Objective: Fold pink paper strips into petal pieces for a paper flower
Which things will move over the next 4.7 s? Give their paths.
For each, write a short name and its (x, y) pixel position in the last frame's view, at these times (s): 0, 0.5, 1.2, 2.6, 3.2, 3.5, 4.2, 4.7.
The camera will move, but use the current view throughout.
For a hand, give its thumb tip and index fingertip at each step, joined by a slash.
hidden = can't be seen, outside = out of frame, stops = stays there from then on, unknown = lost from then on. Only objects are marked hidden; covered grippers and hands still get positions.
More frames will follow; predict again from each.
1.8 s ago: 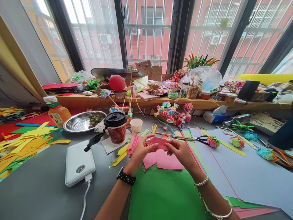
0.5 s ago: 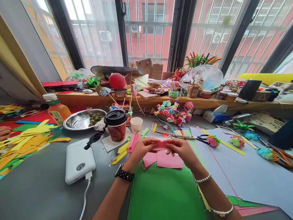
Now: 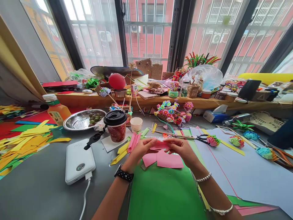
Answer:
folded pink paper strip: (160, 145) (163, 145) (161, 146) (161, 144) (157, 141) stops
left hand: (158, 141)/(161, 141) (161, 145)/(162, 143) (164, 146)/(165, 146) (160, 143)/(159, 141) (160, 143)/(156, 138) (161, 144)/(156, 137) (162, 144)/(159, 140) (161, 143)/(161, 142)
right hand: (168, 144)/(164, 141) (167, 142)/(162, 142) (165, 144)/(161, 144) (168, 143)/(166, 144) (167, 142)/(166, 146) (165, 143)/(166, 149) (164, 143)/(165, 151) (166, 146)/(161, 141)

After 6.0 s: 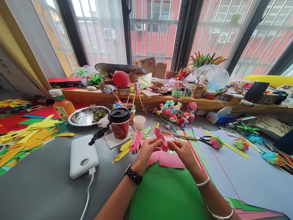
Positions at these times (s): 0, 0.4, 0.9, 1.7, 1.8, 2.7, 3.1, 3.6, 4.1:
folded pink paper strip: (161, 139) (162, 142) (162, 145) (168, 153) (168, 153) (169, 152) (163, 145) stops
left hand: (163, 140)/(165, 143) (166, 143)/(167, 143) (166, 143)/(166, 144) (172, 149)/(173, 153) (172, 150)/(173, 153) (170, 148)/(169, 152) (165, 142)/(165, 145) stops
right hand: (168, 142)/(166, 147) (165, 148)/(164, 154) (163, 150)/(166, 157) (169, 141)/(167, 147) (169, 141)/(167, 146) (169, 140)/(168, 147) (168, 144)/(164, 152) (166, 148)/(163, 153) (166, 147)/(164, 152)

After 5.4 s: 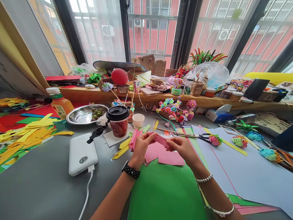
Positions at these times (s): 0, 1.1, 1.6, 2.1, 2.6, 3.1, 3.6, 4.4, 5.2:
left hand: (156, 134)/(156, 134) (157, 137)/(157, 139) (156, 136)/(157, 139) (162, 139)/(163, 138) (164, 141)/(166, 141) (159, 137)/(161, 136) (159, 136)/(160, 136) stops
right hand: (167, 141)/(165, 143) (170, 140)/(169, 143) (171, 137)/(169, 141) (170, 138)/(167, 140) (168, 141)/(166, 139) (169, 143)/(161, 139) (168, 144)/(162, 138) (170, 142)/(168, 141) (171, 138)/(172, 133)

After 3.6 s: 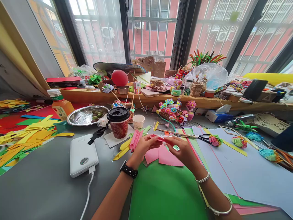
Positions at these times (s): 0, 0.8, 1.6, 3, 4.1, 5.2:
small pink paper sheet: (170, 158) (170, 158) (170, 158) (170, 158) (170, 158) (172, 151)
left hand: (159, 137)/(160, 137) (159, 139)/(159, 139) (160, 138)/(159, 136) (164, 145)/(165, 145) (145, 135)/(143, 138) (152, 134)/(151, 132)
right hand: (169, 145)/(163, 139) (170, 143)/(168, 141) (171, 139)/(172, 133) (168, 142)/(166, 145) (167, 148)/(170, 148) (167, 149)/(169, 148)

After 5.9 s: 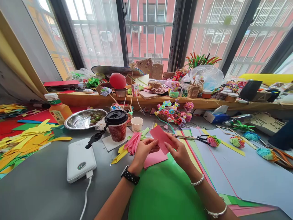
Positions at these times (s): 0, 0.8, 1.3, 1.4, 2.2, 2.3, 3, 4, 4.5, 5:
small pink paper sheet: (162, 139) (157, 139) (155, 139) (156, 141) (167, 151) (167, 151) (167, 153) (168, 156) (162, 147) (161, 146)
left hand: (160, 141)/(157, 142) (158, 137)/(163, 138) (157, 138)/(159, 136) (156, 138)/(158, 136) (168, 146)/(171, 149) (168, 146)/(172, 149) (168, 147)/(170, 150) (169, 149)/(169, 151) (161, 142)/(163, 143) (160, 141)/(161, 143)
right hand: (166, 143)/(164, 132) (157, 152)/(158, 135) (157, 156)/(155, 136) (157, 156)/(155, 136) (168, 139)/(162, 140) (168, 140)/(162, 140) (167, 141)/(165, 143) (167, 141)/(166, 143) (164, 145)/(162, 148) (162, 147)/(161, 151)

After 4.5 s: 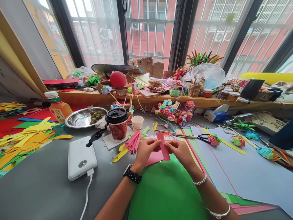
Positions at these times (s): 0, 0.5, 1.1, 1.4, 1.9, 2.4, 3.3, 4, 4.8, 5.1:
left hand: (162, 141)/(163, 143) (161, 141)/(162, 142) (160, 140)/(160, 142) (157, 138)/(158, 140) (155, 137)/(154, 137) (160, 147)/(161, 148) (154, 141)/(155, 142) (159, 144)/(161, 145) (160, 144)/(162, 145) (152, 139)/(154, 138)
right hand: (165, 144)/(162, 147) (162, 146)/(162, 150) (162, 147)/(163, 152) (162, 147)/(162, 150) (168, 141)/(166, 143) (164, 147)/(162, 149) (169, 142)/(166, 145) (166, 145)/(163, 146) (166, 145)/(164, 145) (171, 142)/(168, 143)

